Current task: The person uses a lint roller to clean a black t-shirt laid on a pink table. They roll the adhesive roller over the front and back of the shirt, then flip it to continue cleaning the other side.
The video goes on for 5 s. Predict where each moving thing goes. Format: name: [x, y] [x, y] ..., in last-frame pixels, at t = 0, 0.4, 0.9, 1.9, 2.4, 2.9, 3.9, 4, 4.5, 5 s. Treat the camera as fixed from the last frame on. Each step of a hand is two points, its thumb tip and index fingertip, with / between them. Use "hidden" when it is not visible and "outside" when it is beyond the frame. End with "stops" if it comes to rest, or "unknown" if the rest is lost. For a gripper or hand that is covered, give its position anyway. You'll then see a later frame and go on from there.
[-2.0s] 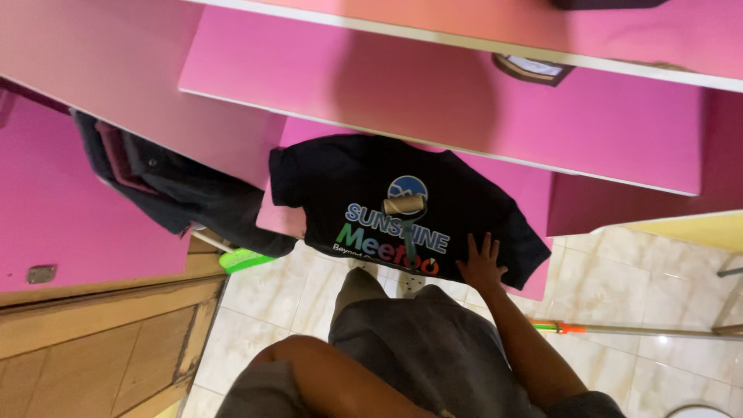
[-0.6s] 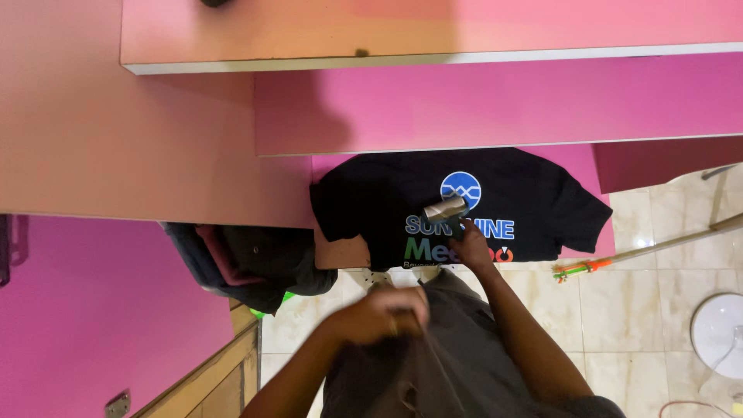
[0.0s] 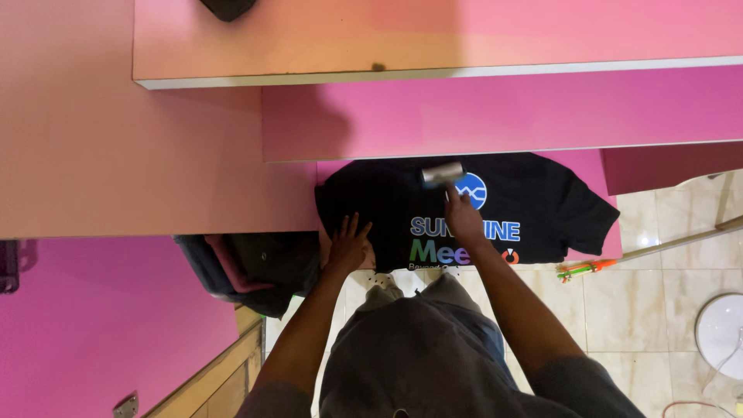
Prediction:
lint roller with teal handle: [445, 179] [443, 176] [441, 188] [421, 170] [397, 160] [397, 165] [405, 179] [407, 184] [419, 211] [414, 207]
left hand: [365, 250]/[370, 223] [353, 252]/[357, 226] [353, 252]/[354, 224] [351, 254]/[349, 229] [342, 257]/[338, 235] [345, 261]/[341, 239] stops
right hand: [447, 204]/[450, 183] [446, 185]/[446, 175] [447, 215]/[449, 186] [427, 192]/[428, 166] [405, 184]/[404, 158] [403, 189]/[404, 162] [418, 207]/[413, 180] [419, 209]/[412, 183] [430, 229]/[424, 207] [423, 231]/[424, 204]

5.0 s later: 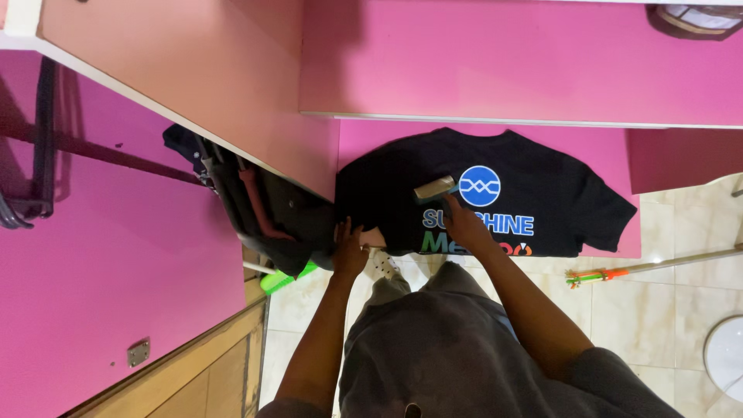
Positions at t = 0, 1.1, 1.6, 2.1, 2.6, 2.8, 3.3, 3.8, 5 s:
lint roller with teal handle: [438, 193] [447, 215] [432, 179] [413, 150] [409, 189] [419, 184] [478, 187] [420, 177] [371, 165]
black printed t-shirt: [479, 196] [479, 196] [479, 196] [479, 196] [479, 196] [479, 196] [491, 189] [509, 182] [509, 182]
left hand: [367, 246]/[362, 225] [418, 168]/[424, 146] [394, 191]/[395, 168] [365, 230]/[356, 209] [385, 245]/[372, 223] [394, 244]/[382, 220] [422, 243]/[415, 220] [391, 216]/[380, 208] [386, 214]/[377, 208]
right hand: [444, 218]/[448, 190] [452, 244]/[457, 216] [441, 205]/[441, 182] [430, 176]/[429, 147] [434, 212]/[428, 185] [453, 198]/[458, 182] [509, 201]/[512, 183] [451, 193]/[436, 172] [401, 180]/[383, 160]

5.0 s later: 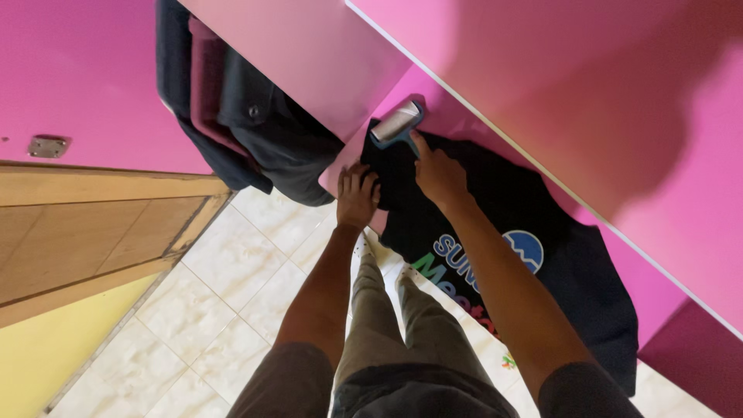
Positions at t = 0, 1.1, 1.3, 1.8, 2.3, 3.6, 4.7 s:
lint roller with teal handle: [401, 127] [406, 172] [412, 178] [469, 178] [471, 189] [469, 176] [469, 202]
left hand: [378, 186]/[374, 173] [368, 186]/[374, 164] [367, 188]/[372, 165] [364, 188]/[367, 166] [379, 176]/[372, 149] [400, 180]/[385, 135] [397, 182]/[382, 136]
right hand: [416, 165]/[415, 131] [428, 204]/[421, 172] [434, 213]/[426, 180] [479, 217]/[484, 183] [479, 223]/[484, 189] [474, 219]/[485, 183] [459, 240]/[479, 208]

